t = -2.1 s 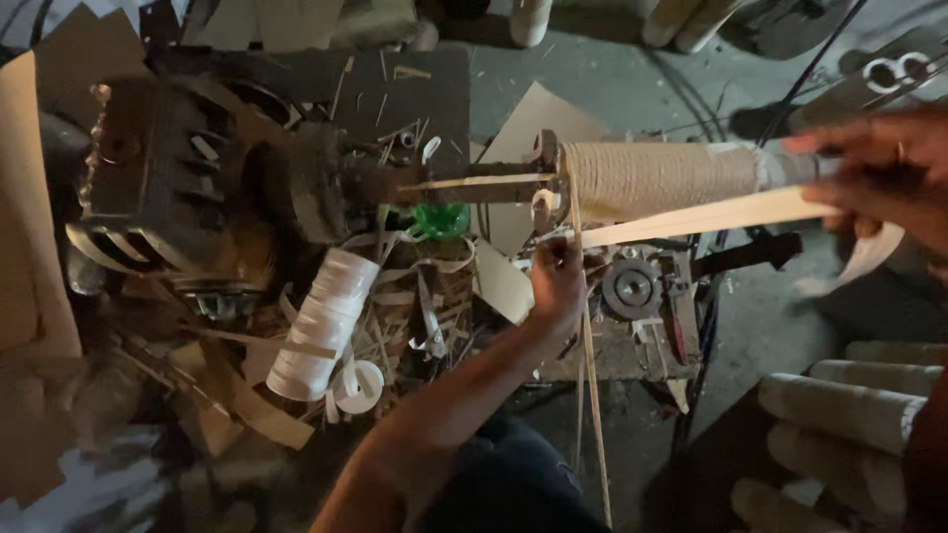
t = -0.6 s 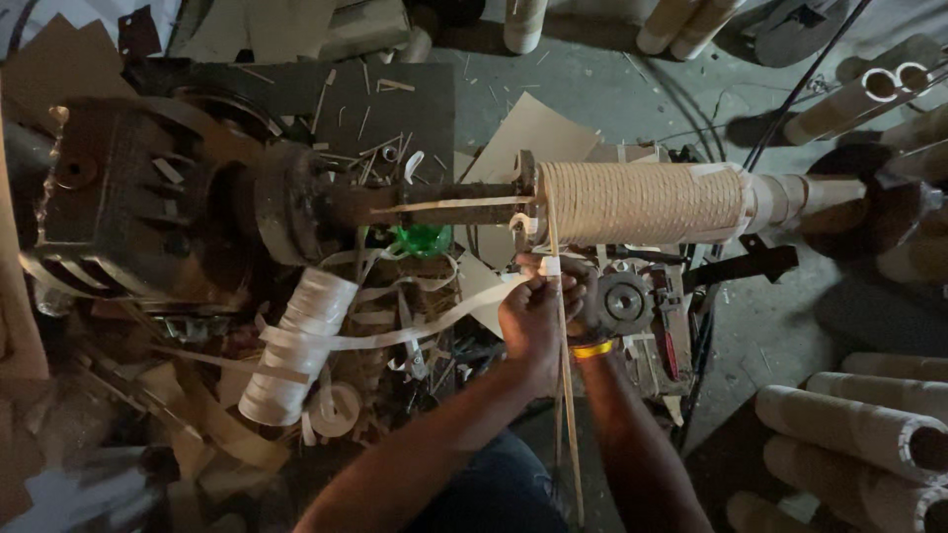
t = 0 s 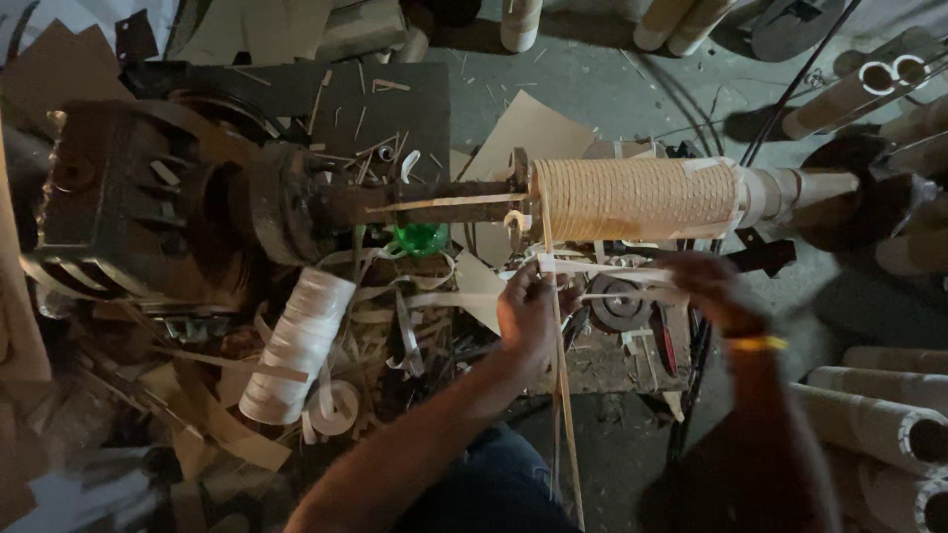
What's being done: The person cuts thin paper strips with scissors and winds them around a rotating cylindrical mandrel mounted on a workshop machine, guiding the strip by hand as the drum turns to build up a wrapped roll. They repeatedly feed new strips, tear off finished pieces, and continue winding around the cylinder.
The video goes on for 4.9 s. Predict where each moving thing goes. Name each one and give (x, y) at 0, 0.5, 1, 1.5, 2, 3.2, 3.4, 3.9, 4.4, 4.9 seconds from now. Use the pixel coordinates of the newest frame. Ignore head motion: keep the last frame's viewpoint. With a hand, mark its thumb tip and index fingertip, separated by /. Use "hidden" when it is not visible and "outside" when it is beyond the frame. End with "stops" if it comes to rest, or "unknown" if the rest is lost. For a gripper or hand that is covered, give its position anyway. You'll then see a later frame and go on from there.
long white tape strip: (615, 275) (553, 265) (557, 264) (554, 258) (553, 252) (553, 208) (561, 211) (569, 219) (520, 281) (470, 362)
left hand: (551, 274)/(556, 264) (549, 274)/(561, 267) (552, 296)/(558, 306) (553, 301)/(564, 300) (548, 291)/(556, 289) (540, 238)/(552, 240) (537, 247)/(547, 235) (535, 247)/(543, 239) (540, 226)/(535, 224) (537, 229)/(536, 227)
right hand: (668, 278)/(661, 273) (593, 270)/(578, 250) (559, 252)/(560, 265) (557, 254)/(552, 265) (560, 254)/(553, 253) (566, 208)/(577, 209) (583, 216)/(602, 220) (599, 226)/(620, 236) (498, 345)/(510, 360) (392, 500)/(395, 469)

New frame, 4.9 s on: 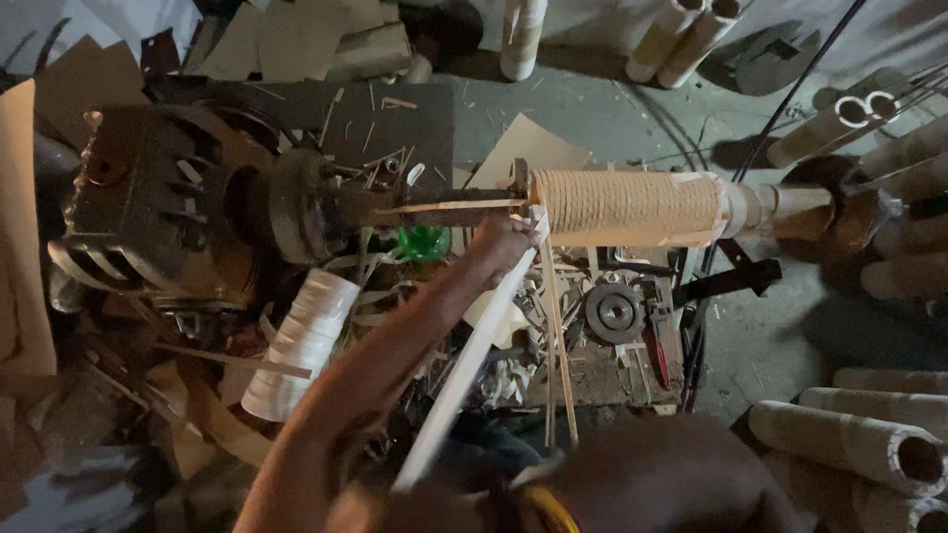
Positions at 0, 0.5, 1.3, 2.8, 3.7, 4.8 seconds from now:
long white tape strip: (471, 360) (471, 344) (486, 330) (571, 275) (434, 338) (566, 296)
left hand: (535, 238)/(535, 237) (544, 242)/(542, 240) (526, 265)/(527, 273) (550, 257)/(553, 257) (560, 292)/(570, 291) (553, 300)/(550, 302)
right hand: (395, 487)/(399, 457) (555, 263)/(550, 264) (551, 270)/(544, 273) (577, 314)/(576, 305) (550, 343)/(545, 310) (586, 325)/(584, 317)

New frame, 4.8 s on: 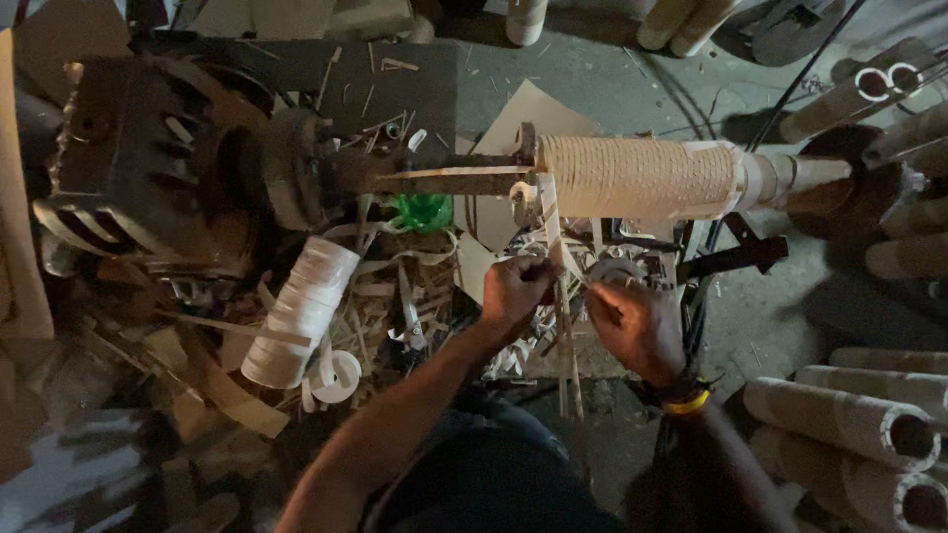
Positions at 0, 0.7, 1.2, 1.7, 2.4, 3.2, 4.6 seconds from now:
long white tape strip: (572, 266) (553, 244) (529, 328) (467, 353) (620, 322) (546, 257) (560, 289)
left hand: (558, 270)/(555, 273) (550, 276)/(545, 271) (523, 294)/(532, 292) (407, 454)/(429, 438) (748, 445)/(745, 426) (549, 277)/(554, 281) (528, 323)/(515, 329)
right hand: (592, 295)/(591, 288) (549, 338)/(552, 337) (566, 281)/(559, 280) (558, 272)/(552, 277) (563, 273)/(541, 282) (551, 298)/(542, 312) (564, 308)/(560, 318)

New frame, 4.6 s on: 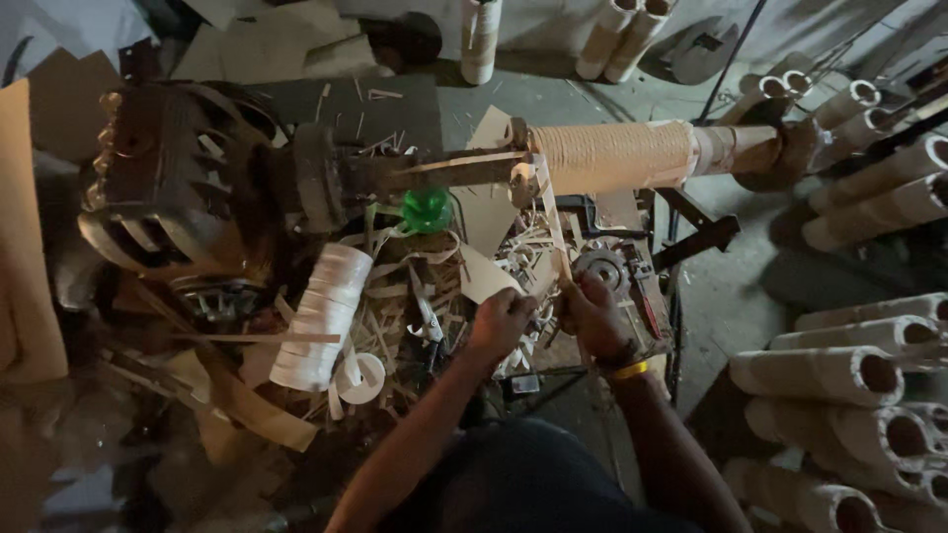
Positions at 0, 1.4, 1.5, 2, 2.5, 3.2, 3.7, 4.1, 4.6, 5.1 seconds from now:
long white tape strip: (560, 266) (525, 339) (529, 303) (536, 314) (547, 301) (584, 358) (604, 350) (543, 350) (574, 302) (562, 295)
left hand: (535, 303)/(523, 312) (530, 307)/(535, 307) (525, 313)/(526, 314) (532, 323)/(524, 323) (553, 340)/(545, 316) (550, 299)/(548, 301) (560, 305)/(549, 307) (573, 312)/(565, 310) (589, 316)/(605, 303) (565, 283)/(557, 285)
right hand: (567, 281)/(564, 292) (516, 354)/(509, 370) (526, 376)/(526, 393) (563, 319)/(547, 316) (553, 329)/(550, 312) (568, 330)/(559, 307) (607, 338)/(595, 320) (513, 430)/(512, 392) (593, 292)/(583, 273) (577, 307)/(577, 313)

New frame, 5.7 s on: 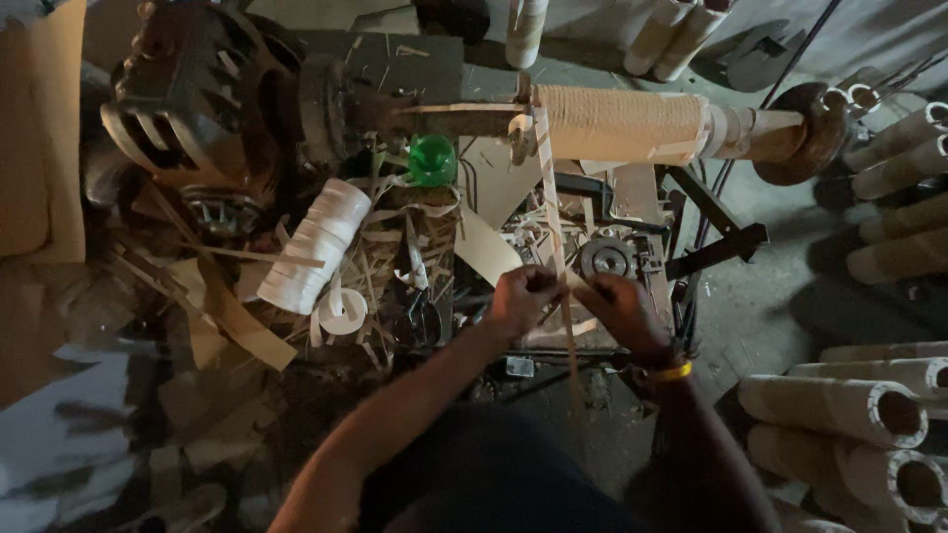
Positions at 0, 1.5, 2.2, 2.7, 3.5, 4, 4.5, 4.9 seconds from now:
long white tape strip: (572, 281) (526, 336) (567, 293) (575, 308) (569, 303) (521, 339) (567, 297) (571, 307)
left hand: (566, 285)/(559, 280) (562, 300)/(572, 288) (559, 293)/(563, 294) (563, 305)/(564, 308) (560, 308)/(563, 307) (561, 311)/(558, 303) (597, 332)/(599, 344) (560, 306)/(564, 315)
right hand: (581, 290)/(584, 297) (473, 467)/(470, 446) (580, 300)/(580, 305) (581, 310)/(585, 310) (572, 321)/(572, 322) (449, 401)/(466, 395) (578, 303)/(567, 293) (587, 318)/(600, 330)

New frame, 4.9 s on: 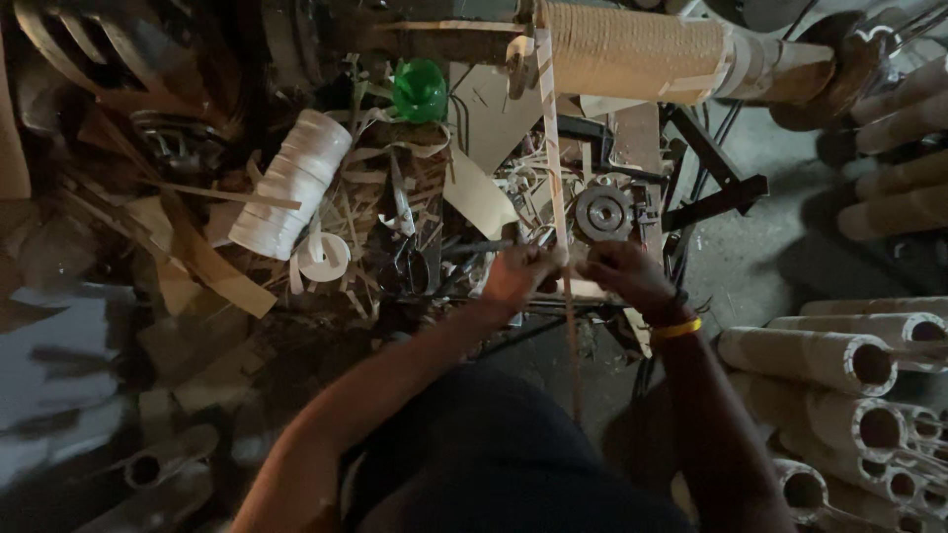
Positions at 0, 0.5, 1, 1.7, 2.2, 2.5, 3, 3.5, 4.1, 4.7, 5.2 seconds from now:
long white tape strip: (566, 255) (564, 272) (517, 305) (568, 280) (536, 319) (541, 310) (554, 274) (545, 328) (552, 292) (540, 334) (551, 293)
left hand: (555, 254)/(558, 264) (558, 256)/(557, 269) (552, 280)/(554, 277) (572, 280)/(574, 285) (559, 298)/(545, 295) (524, 329)/(518, 333) (564, 330)/(569, 331) (559, 316)/(543, 313) (549, 337)/(551, 341) (543, 341)/(533, 343) (549, 346)/(553, 351)
right hand: (582, 267)/(595, 279) (567, 288)/(570, 298) (467, 382)/(477, 369) (575, 291)/(585, 302) (503, 363)/(512, 367) (520, 373)/(526, 347) (555, 287)/(543, 286) (520, 359)/(525, 371) (556, 306)/(547, 310) (528, 382)/(529, 385) (554, 315)/(545, 316)

